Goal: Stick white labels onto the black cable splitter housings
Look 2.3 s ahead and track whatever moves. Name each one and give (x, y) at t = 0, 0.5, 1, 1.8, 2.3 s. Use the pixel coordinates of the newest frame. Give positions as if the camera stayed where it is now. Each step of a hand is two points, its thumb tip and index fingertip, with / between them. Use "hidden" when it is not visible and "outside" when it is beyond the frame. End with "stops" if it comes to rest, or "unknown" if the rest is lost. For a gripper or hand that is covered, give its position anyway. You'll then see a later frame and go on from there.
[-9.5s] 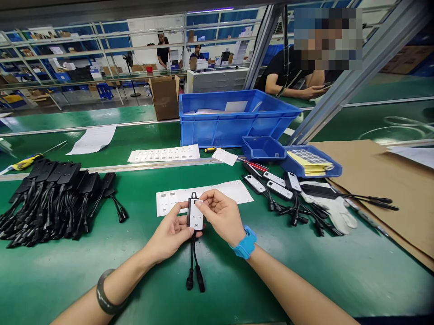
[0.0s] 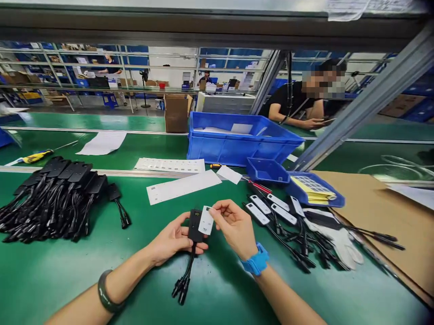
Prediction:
white label: (206, 220) (201, 227) (202, 229) (199, 227) (194, 223)
left hand: (199, 244)/(199, 217) (201, 247)/(202, 218) (204, 244)/(203, 219) (198, 232)/(203, 220) (190, 222)/(199, 216)
right hand: (210, 209)/(213, 211) (203, 215)/(205, 216) (203, 216)/(206, 218) (198, 221)/(199, 208) (192, 234)/(194, 201)

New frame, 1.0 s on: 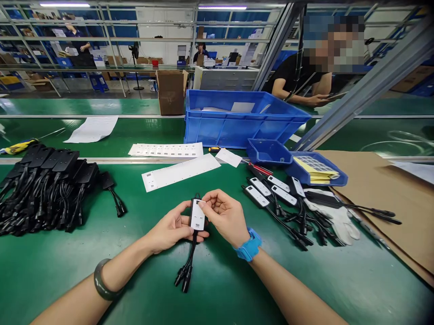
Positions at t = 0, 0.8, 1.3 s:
white label: (198, 215) (196, 213) (190, 210)
left hand: (200, 230)/(199, 205) (194, 219)/(199, 206) (186, 209)/(195, 202)
right hand: (199, 202)/(202, 204) (194, 207)/(195, 194) (188, 221)/(190, 187)

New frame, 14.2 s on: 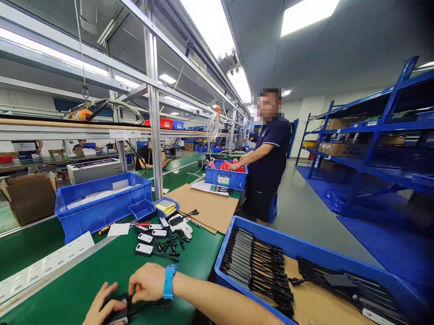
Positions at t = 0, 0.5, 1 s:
black cable splitter: (149, 251) (135, 291) hidden
black cable splitter: (124, 308) (128, 321) outside
white label: (144, 248) (129, 292) hidden
right hand: (133, 293)/(134, 286) (144, 291)/(143, 285) (151, 243)/(152, 246)

